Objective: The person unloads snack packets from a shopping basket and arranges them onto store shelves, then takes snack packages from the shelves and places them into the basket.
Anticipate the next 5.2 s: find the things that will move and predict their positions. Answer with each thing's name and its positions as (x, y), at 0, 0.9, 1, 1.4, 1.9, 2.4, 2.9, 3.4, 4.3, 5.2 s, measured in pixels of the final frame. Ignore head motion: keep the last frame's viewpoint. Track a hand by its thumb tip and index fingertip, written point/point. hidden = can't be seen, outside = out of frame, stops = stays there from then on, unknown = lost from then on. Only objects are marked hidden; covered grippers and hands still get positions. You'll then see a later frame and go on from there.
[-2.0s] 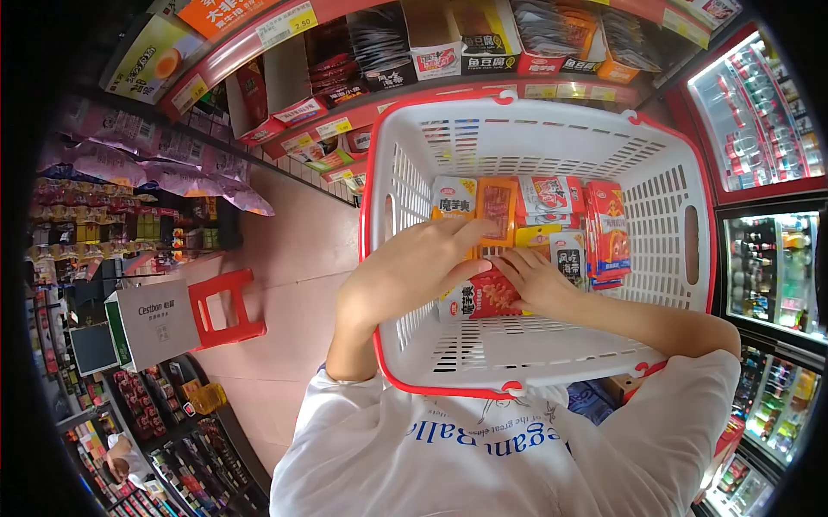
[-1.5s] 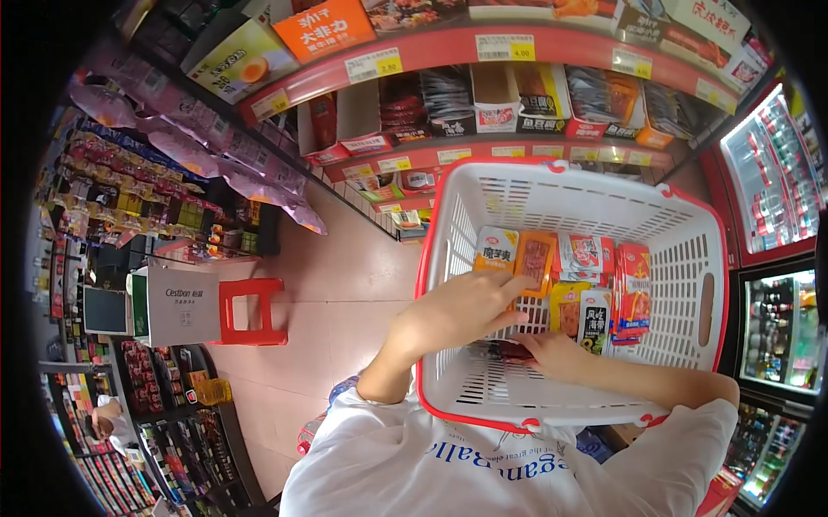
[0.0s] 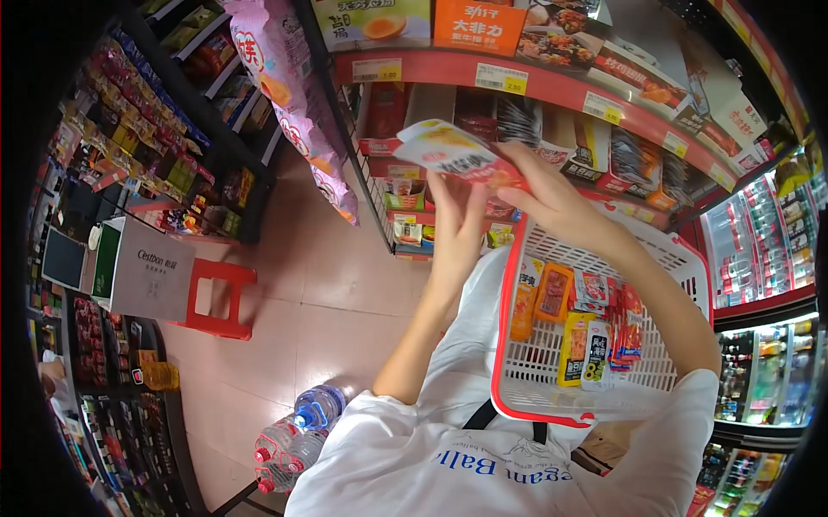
red and white konjac snack packets: (459, 156) (430, 108) (433, 109) (432, 109) (424, 123) (437, 116) (444, 111) (443, 110) (441, 122) (649, 178)
left hand: (481, 183)/(453, 147) (419, 115)/(405, 102) (421, 117)/(407, 101) (425, 123)/(410, 104) (415, 130)/(399, 114) (430, 134)/(412, 115) (439, 131)/(426, 117) (440, 133)/(426, 120) (440, 139)/(426, 128) (641, 192)/(641, 162)
right hand: (502, 192)/(495, 150) (446, 111)/(448, 100) (450, 116)/(456, 113) (453, 117)/(459, 111) (454, 128)/(446, 106) (467, 124)/(464, 105) (473, 118)/(471, 98) (473, 117)/(471, 97) (476, 123)/(471, 99) (647, 198)/(654, 168)

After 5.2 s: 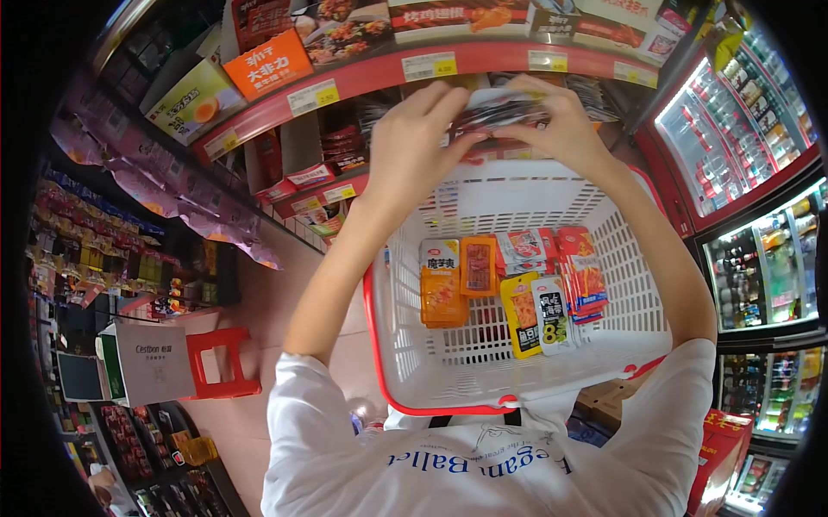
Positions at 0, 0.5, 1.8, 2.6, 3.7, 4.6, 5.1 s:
red and white konjac snack packets: (498, 112) (540, 104) (521, 99) stops
red spicy strip packets with blue band: (582, 273) (582, 273) (582, 273) (582, 273) (589, 284) (576, 264) (514, 231)
left hand: (482, 135)/(463, 104) (527, 126)/(509, 112) (504, 115)/(494, 96) (556, 199)/(554, 193) (600, 264)/(585, 270) (575, 242)/(563, 242) (515, 217)/(506, 221)
right hand: (502, 137)/(499, 99) (545, 124)/(549, 107) (538, 91)/(540, 80) (574, 202)/(570, 193) (585, 247)/(585, 242) (573, 222)/(582, 236) (564, 232)/(517, 285)

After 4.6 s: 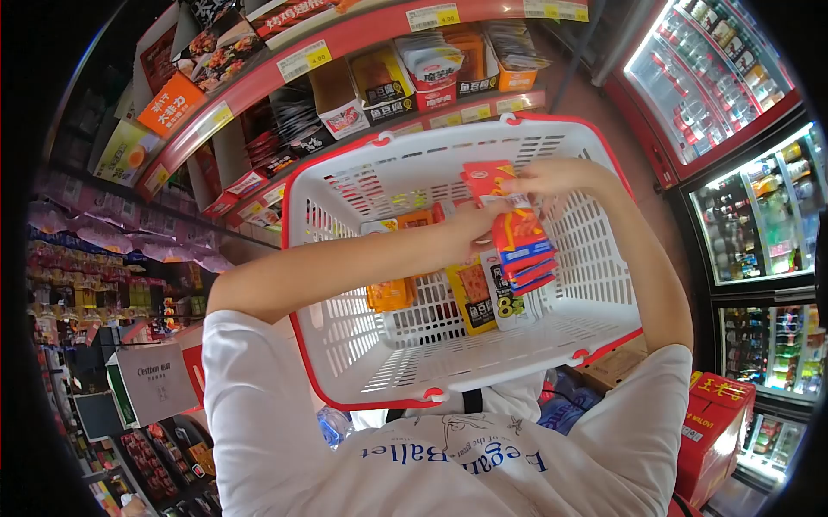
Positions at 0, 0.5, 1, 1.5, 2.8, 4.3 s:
red spicy strip packets with blue band: (512, 230) (389, 210) (257, 172) (189, 206) (219, 190) (210, 168)
left hand: (512, 205)/(503, 206) (392, 195)/(400, 198) (283, 182)/(265, 152) (229, 228)/(208, 191) (232, 184)/(207, 175) (211, 170)/(207, 157)
right hand: (500, 184)/(524, 197) (454, 201)/(431, 263) (313, 208)/(320, 187) (222, 208)/(248, 191) (241, 181)/(215, 154) (232, 165)/(236, 148)

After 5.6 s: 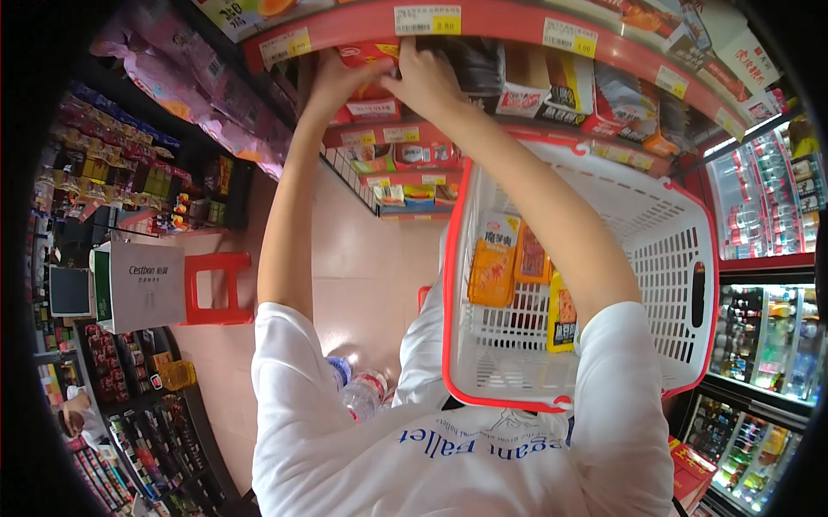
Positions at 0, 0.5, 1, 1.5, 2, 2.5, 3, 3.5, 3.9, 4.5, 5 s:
white and black kelp snack packets: (592, 319) (592, 319) (592, 319) (588, 321) (587, 319) (647, 290) (651, 235) (656, 165) (561, 100) (520, 85) (486, 67)
left hand: (391, 59)/(361, 31) (341, 66)/(318, 54) (474, 147)/(481, 125) (563, 266)/(569, 246) (590, 309)/(598, 285) (650, 327)/(629, 309) (638, 261)/(625, 220) (624, 198)/(612, 151) (454, 109)/(473, 106) (463, 42)/(477, 50) (471, 16)/(465, 18)
right hand: (382, 78)/(407, 41) (398, 87)/(396, 59) (616, 264)/(617, 242) (594, 311)/(599, 280) (599, 314)/(594, 296) (667, 273)/(650, 252) (671, 226)/(654, 211) (656, 191)/(650, 159) (581, 111)/(584, 89) (531, 91)/(537, 76) (500, 62)/(503, 35)

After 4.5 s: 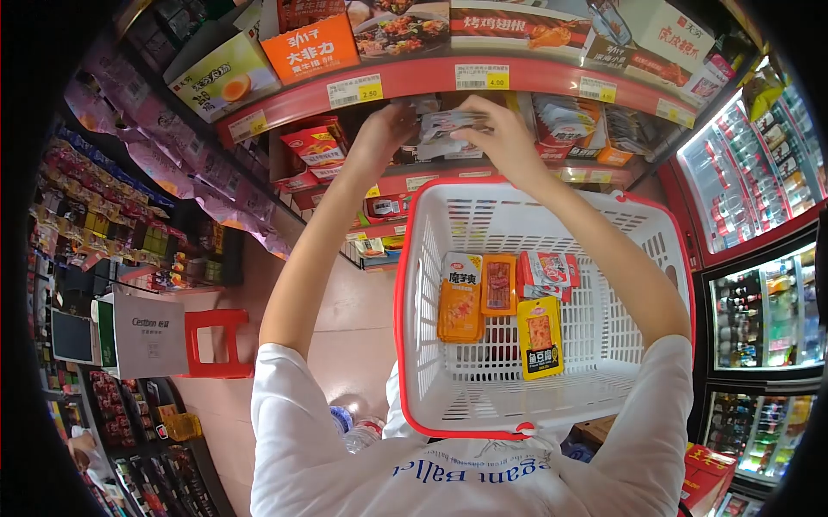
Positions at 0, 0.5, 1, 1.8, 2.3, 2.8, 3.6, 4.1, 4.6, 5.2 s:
white and black kelp snack packets: (448, 133) (424, 119) (422, 126) stops
red and silver snack packets: (547, 274) (547, 274) (547, 274) (547, 274) (547, 274) (540, 275) (535, 274) (539, 278) (561, 260) (593, 215)
left hand: (396, 102)/(413, 105) (398, 76)/(400, 76) (420, 140)/(419, 109) (512, 308)/(527, 271) (501, 331)/(507, 298) (501, 335)/(505, 301) (508, 344)/(517, 314) (569, 245)/(555, 236) (587, 188)/(574, 212) (609, 219)/(592, 210)
right hand: (455, 137)/(460, 122) (431, 114)/(430, 87) (445, 148)/(442, 126) (491, 332)/(488, 325) (541, 309)/(538, 306) (558, 281)/(551, 262) (554, 294)/(541, 261) (553, 278)/(548, 267) (590, 255)/(579, 240) (614, 210)/(632, 166)

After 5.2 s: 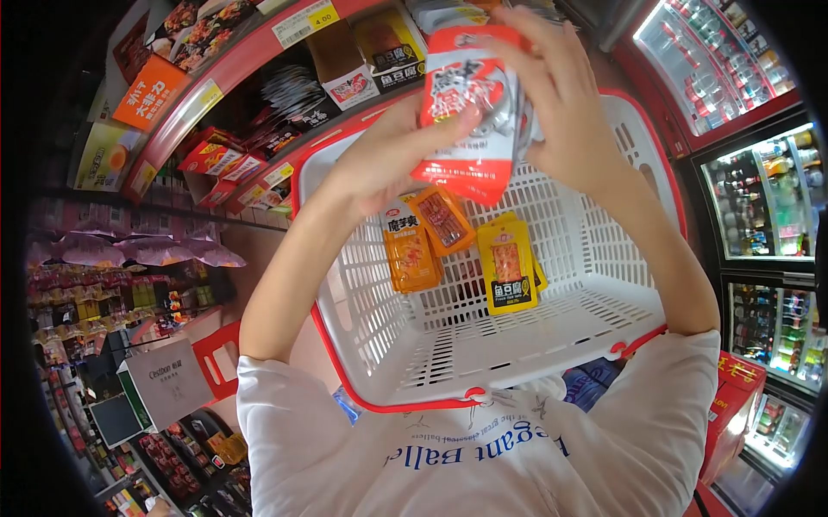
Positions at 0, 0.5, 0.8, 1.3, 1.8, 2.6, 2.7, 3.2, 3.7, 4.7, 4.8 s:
red and silver snack packets: (470, 114) (396, 59) (346, 41) (345, 62) (324, 55) (338, 62) stops
yellow fish tofu packets: (508, 266) (508, 266) (508, 266) (508, 266) (508, 266) (508, 266) (508, 266) (508, 266) (510, 266) (512, 100) (500, 87)
left hand: (484, 111)/(482, 107) (407, 91)/(381, 42) (352, 71)/(324, 35) (326, 91)/(325, 44) (319, 65)/(295, 50) (319, 65)/(311, 38) (320, 69)/(318, 43) (427, 131)/(445, 107) (502, 238)/(487, 226) (527, 94)/(516, 88) (512, 79)/(505, 76)
right hand: (503, 97)/(486, 29) (412, 70)/(424, 32) (362, 60)/(371, 19) (376, 53)/(355, 35) (338, 41)/(344, 26) (354, 61)/(343, 31) (359, 69)/(344, 37) (490, 199)/(476, 183) (518, 241)/(503, 207) (546, 60)/(539, 55) (548, 57)/(541, 53)

